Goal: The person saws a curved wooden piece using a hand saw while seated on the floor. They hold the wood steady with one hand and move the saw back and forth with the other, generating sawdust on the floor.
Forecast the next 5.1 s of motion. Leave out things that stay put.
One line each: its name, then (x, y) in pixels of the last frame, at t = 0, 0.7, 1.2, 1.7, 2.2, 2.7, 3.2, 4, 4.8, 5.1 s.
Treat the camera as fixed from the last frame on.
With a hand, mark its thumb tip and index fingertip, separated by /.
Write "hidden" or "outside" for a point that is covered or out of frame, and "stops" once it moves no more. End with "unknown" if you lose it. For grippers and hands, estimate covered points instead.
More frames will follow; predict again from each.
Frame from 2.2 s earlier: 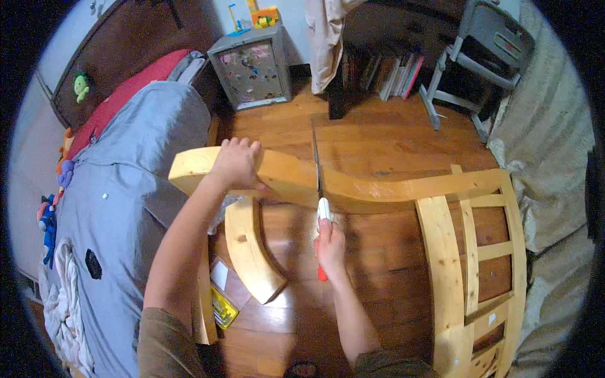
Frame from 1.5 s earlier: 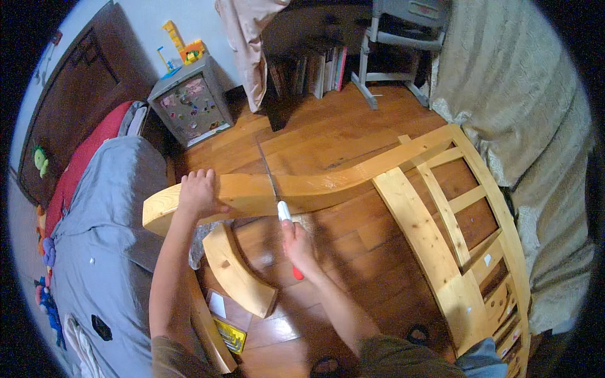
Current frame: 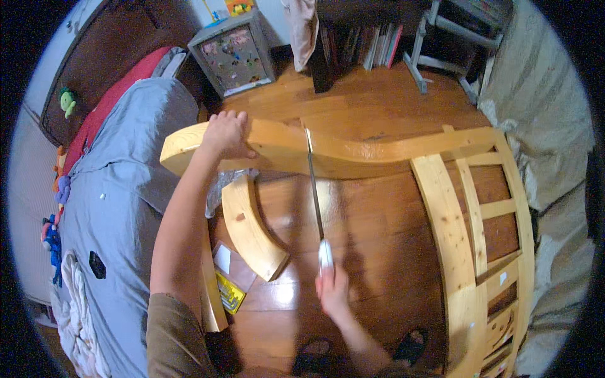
hand saw with red and white handle: (320, 230) (315, 205) (319, 227) (318, 226) (316, 229) (317, 227) (310, 207) (326, 207) (321, 228) (307, 198)
right hand: (326, 253)/(321, 264) (317, 240)/(314, 240) (323, 252)/(316, 258) (317, 253)/(315, 253) (321, 255)/(316, 262) (318, 254)/(315, 257) (319, 243)/(314, 245) (332, 237)/(325, 246) (319, 257)/(312, 265) (306, 227)/(307, 228)

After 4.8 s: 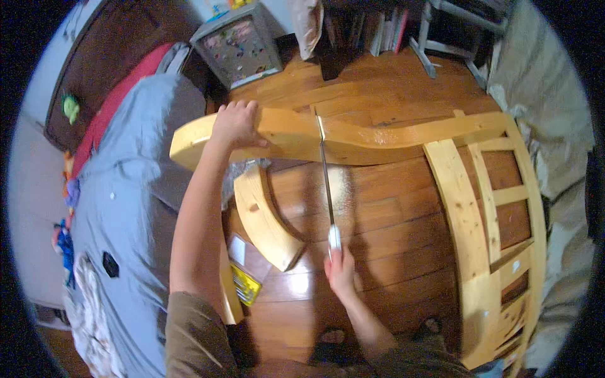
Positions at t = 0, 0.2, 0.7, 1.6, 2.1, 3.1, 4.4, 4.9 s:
hand saw with red and white handle: (332, 215) (316, 185) (317, 186) (316, 245) (320, 227) (314, 206) (316, 220) (320, 229)
right hand: (330, 245)/(324, 254) (317, 215)/(317, 217) (321, 217)/(320, 218) (322, 271)/(322, 263) (321, 253)/(322, 246) (318, 238)/(318, 237) (318, 242)/(315, 247) (326, 259)/(324, 267)

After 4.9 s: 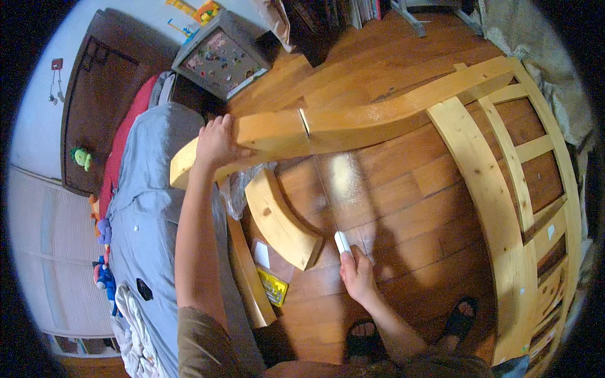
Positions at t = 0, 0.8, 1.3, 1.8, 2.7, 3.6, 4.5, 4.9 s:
hand saw with red and white handle: (335, 222) (324, 155) (327, 160) (333, 182) (335, 202) (325, 148) (341, 221) (322, 193)
left hand: (248, 153)/(231, 124) (257, 150)/(238, 121) (256, 151)/(238, 120) (257, 150)/(237, 121) (255, 158)/(236, 127) (260, 152)/(242, 123) (253, 151)/(235, 122) (250, 154)/(231, 127)
right hand: (345, 252)/(345, 261) (332, 179)/(331, 192) (333, 183)/(332, 196) (339, 212)/(337, 222) (343, 237)/(342, 242) (332, 172)/(331, 182) (348, 251)/(345, 255) (330, 222)/(328, 230)

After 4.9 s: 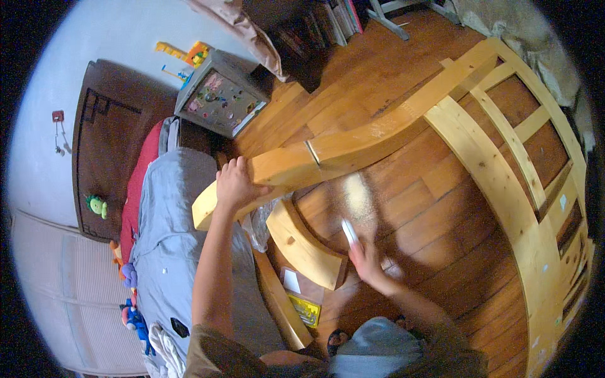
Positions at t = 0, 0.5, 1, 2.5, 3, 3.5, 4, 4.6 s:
hand saw with red and white handle: (341, 215) (329, 180) (327, 175) (357, 247) (359, 249) (361, 258) (354, 236) (362, 245)
right hand: (353, 240)/(353, 249) (342, 206)/(344, 219) (336, 199)/(340, 208) (369, 271)/(368, 278) (369, 273)/(365, 270) (371, 281)/(366, 278) (365, 262)/(363, 263) (373, 270)/(366, 269)

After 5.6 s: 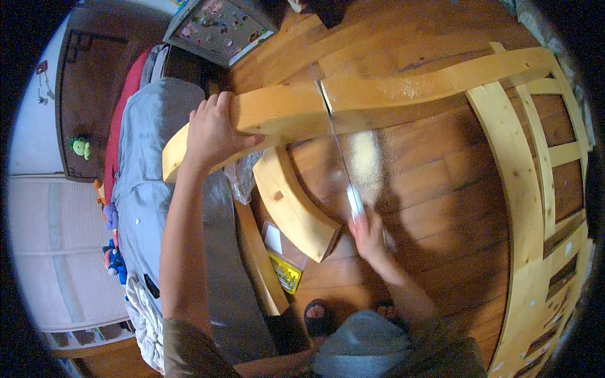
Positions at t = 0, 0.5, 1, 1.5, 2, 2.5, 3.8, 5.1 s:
hand saw with red and white handle: (348, 178) (348, 178) (351, 156) (340, 132) (333, 125) (335, 168) (340, 175) (345, 193)
right hand: (357, 210)/(353, 218) (356, 213)/(353, 216) (360, 191)/(356, 201) (347, 166)/(344, 181) (341, 156)/(340, 169) (345, 209)/(345, 200) (350, 212)/(345, 218) (354, 224)/(350, 228)

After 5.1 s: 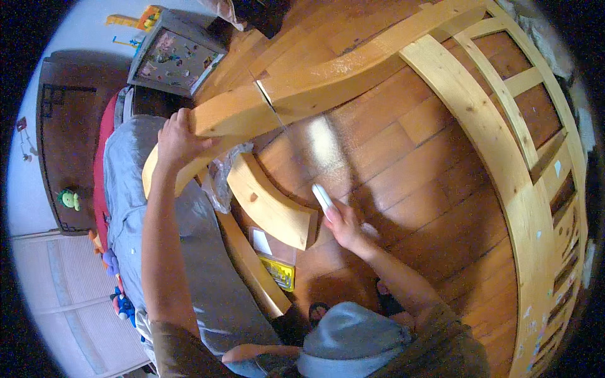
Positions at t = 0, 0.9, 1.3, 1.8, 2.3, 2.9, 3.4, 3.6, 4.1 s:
hand saw with red and white handle: (310, 178) (294, 132) (291, 133) (314, 185) (321, 194) (318, 181) (332, 187) (306, 142) (352, 219)
left hand: (211, 140)/(190, 118) (215, 140)/(194, 117) (215, 140)/(192, 117) (212, 141)/(190, 118) (212, 142)/(191, 117) (219, 147)/(181, 121) (333, 207)/(342, 204) (312, 165)/(328, 168) (357, 240)/(364, 239)
right hand: (325, 204)/(324, 210) (309, 166)/(311, 182) (311, 164)/(314, 181) (328, 208)/(324, 215) (331, 218)/(327, 216) (332, 203)/(326, 211) (343, 218)/(336, 211) (319, 174)/(314, 174) (359, 251)/(354, 241)

